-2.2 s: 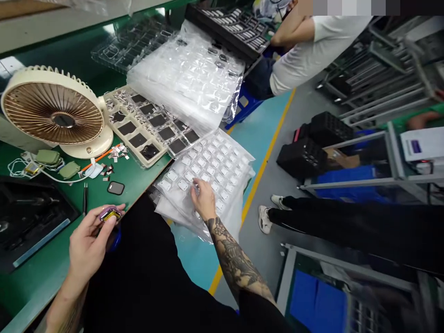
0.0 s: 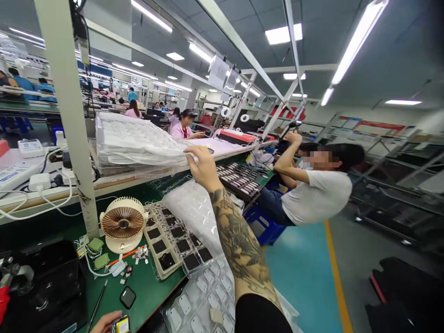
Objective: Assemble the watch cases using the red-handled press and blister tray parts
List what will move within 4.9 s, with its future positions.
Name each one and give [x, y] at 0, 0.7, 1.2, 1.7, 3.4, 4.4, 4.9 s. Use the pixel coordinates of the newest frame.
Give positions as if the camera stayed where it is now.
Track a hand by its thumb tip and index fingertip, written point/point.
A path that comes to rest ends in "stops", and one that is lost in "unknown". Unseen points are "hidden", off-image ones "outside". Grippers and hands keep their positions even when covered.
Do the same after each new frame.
purple watch case: hidden hidden [114, 316] [111, 329] [106, 329] stops
blister tray of white covers: [205, 301] [205, 301] [205, 301] [205, 301] outside [222, 328] [213, 320]
small grey cover: hidden hidden [166, 142] [187, 253] hidden hidden hidden
right hand: [188, 156]/[183, 155] [169, 148]/[167, 145] [167, 138]/[170, 136] [185, 257]/[183, 253] outside outside outside/[267, 327]

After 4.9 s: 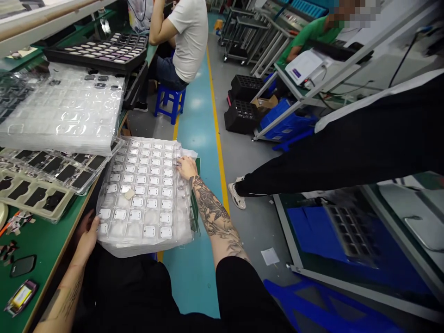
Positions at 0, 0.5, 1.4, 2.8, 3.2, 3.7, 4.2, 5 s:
purple watch case: [21, 297] [21, 297] [6, 302] outside outside outside outside outside
blister tray of white covers: [141, 190] [142, 192] [102, 219] stops
left hand: [99, 217]/[97, 213] [103, 217]/[104, 211] [10, 306]/outside outside outside outside outside outside
right hand: [178, 167]/[176, 163] [198, 167]/[194, 165] [17, 268]/outside outside outside outside outside unknown

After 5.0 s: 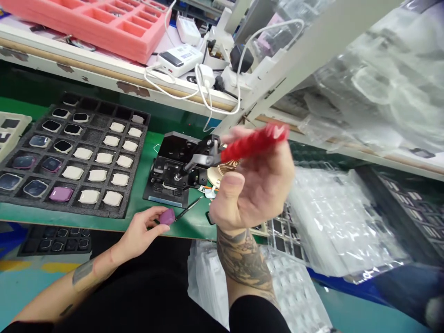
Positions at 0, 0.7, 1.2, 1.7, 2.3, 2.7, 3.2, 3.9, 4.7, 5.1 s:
purple watch case: [167, 217] [158, 199] [162, 192] [166, 185] hidden hidden hidden hidden hidden hidden
purple back cover: [167, 216] [158, 198] [162, 191] [165, 184] hidden hidden hidden hidden hidden hidden
red press handle: [255, 143] [268, 111] [268, 111] [268, 111] [201, 190] [199, 187] stops
beige watch case: hidden [172, 194] [186, 208] [109, 165] [93, 137] stops
beige watch case with yellow battery: [81, 117] [81, 117] [81, 117] [81, 117] [81, 120] [81, 110] [115, 145] [181, 214] [176, 208] [187, 208]
black tweezers: [189, 207] [189, 207] [189, 207] [189, 207] [189, 207] [189, 207] [209, 219] [207, 226] [210, 227] [232, 229]
left hand: [169, 227]/[169, 213] [157, 204]/[160, 191] [171, 204]/[177, 194] [109, 167]/[110, 159] [81, 127]/[86, 123] [81, 114]/[74, 117] unknown
right hand: [232, 180]/[253, 137] [176, 199]/[172, 187] [190, 215]/[188, 199] unknown

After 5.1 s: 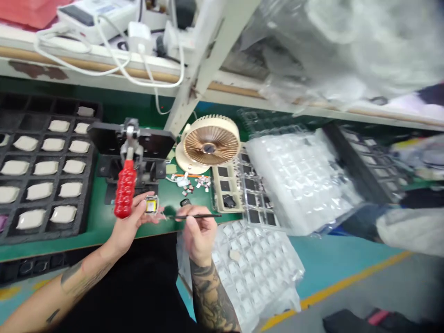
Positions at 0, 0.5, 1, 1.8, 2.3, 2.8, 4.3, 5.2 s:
black tweezers: [198, 216] [290, 179] [165, 197] stops
left hand: [148, 201]/[152, 193] [157, 212]/[156, 197] [155, 211]/[154, 205] [156, 215]/[155, 206] [155, 208]/[153, 200] [152, 209]/[151, 201] [158, 213]/[154, 201] [158, 213]/[154, 203]
right hand: [194, 218]/[194, 216] [274, 172]/[275, 164] [193, 202]/[189, 192] [276, 195]/[271, 185] [267, 185]/[263, 179] [265, 184]/[262, 180] [249, 136]/[241, 124] [236, 151]/[227, 150]

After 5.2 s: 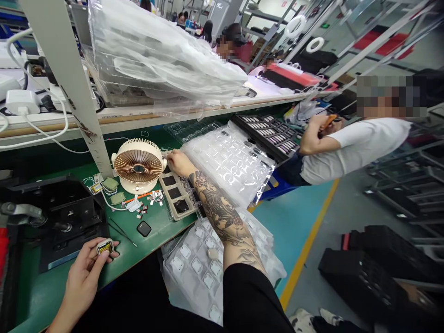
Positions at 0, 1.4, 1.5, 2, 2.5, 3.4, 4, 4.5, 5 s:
beige watch case with yellow battery: [105, 247] [103, 251] [99, 252] [88, 256] [92, 257] [113, 252] [117, 251] [71, 256] [68, 258]
beige back cover: [212, 253] [212, 253] [212, 253] [212, 253] [212, 253] [209, 251] [170, 242] [84, 251] [82, 252]
left hand: [107, 251]/[105, 240] [104, 254]/[109, 250] [100, 256]/[104, 252] [94, 258]/[97, 253] [96, 255]/[99, 263] [119, 253]/[117, 246] [116, 258]/[117, 237] [68, 266]/[75, 241] [58, 266]/[69, 244]
right hand: [172, 160]/[167, 161] [120, 238]/[117, 235] [107, 244]/[102, 244] [98, 250]/[89, 250] [99, 266]/[87, 250] [212, 260]/[204, 250] [169, 253]/[168, 242] [82, 262]/[65, 255] [71, 261]/[67, 252]

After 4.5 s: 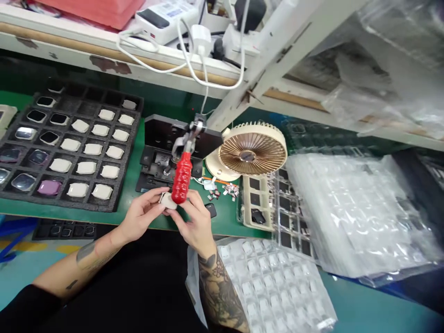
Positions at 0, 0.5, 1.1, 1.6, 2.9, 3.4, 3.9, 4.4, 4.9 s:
purple watch case: hidden hidden hidden hidden [182, 202] [138, 190] [71, 113] [85, 111] [85, 111]
purple back cover: hidden hidden hidden hidden [182, 202] [138, 189] [71, 113] [85, 111] [85, 111]
red press handle: [182, 179] [182, 179] [182, 179] [236, 157] [256, 72] [256, 72] [230, 131] [209, 178] [209, 178]
beige watch case with yellow battery: [167, 200] [164, 200] [154, 197] [151, 200] hidden hidden hidden hidden hidden
beige back cover: [169, 201] [163, 197] [152, 196] [148, 199] hidden hidden hidden hidden hidden
beige watch case with yellow battery: [59, 119] [59, 119] [59, 119] [59, 119] [59, 119] [59, 119] [60, 119] [61, 119] [55, 130]
left hand: [165, 206]/[170, 190] [158, 202]/[165, 189] [151, 195]/[157, 189] [150, 199]/[153, 185] [157, 182]/[161, 183] [137, 192]/[139, 183] [75, 115]/[74, 110] [62, 116]/[71, 116] [54, 125]/[67, 125]
right hand: [171, 210]/[168, 198] [166, 204]/[164, 195] [174, 196]/[171, 189] [204, 183]/[201, 135] [186, 210]/[184, 192] [170, 194]/[177, 174] unknown

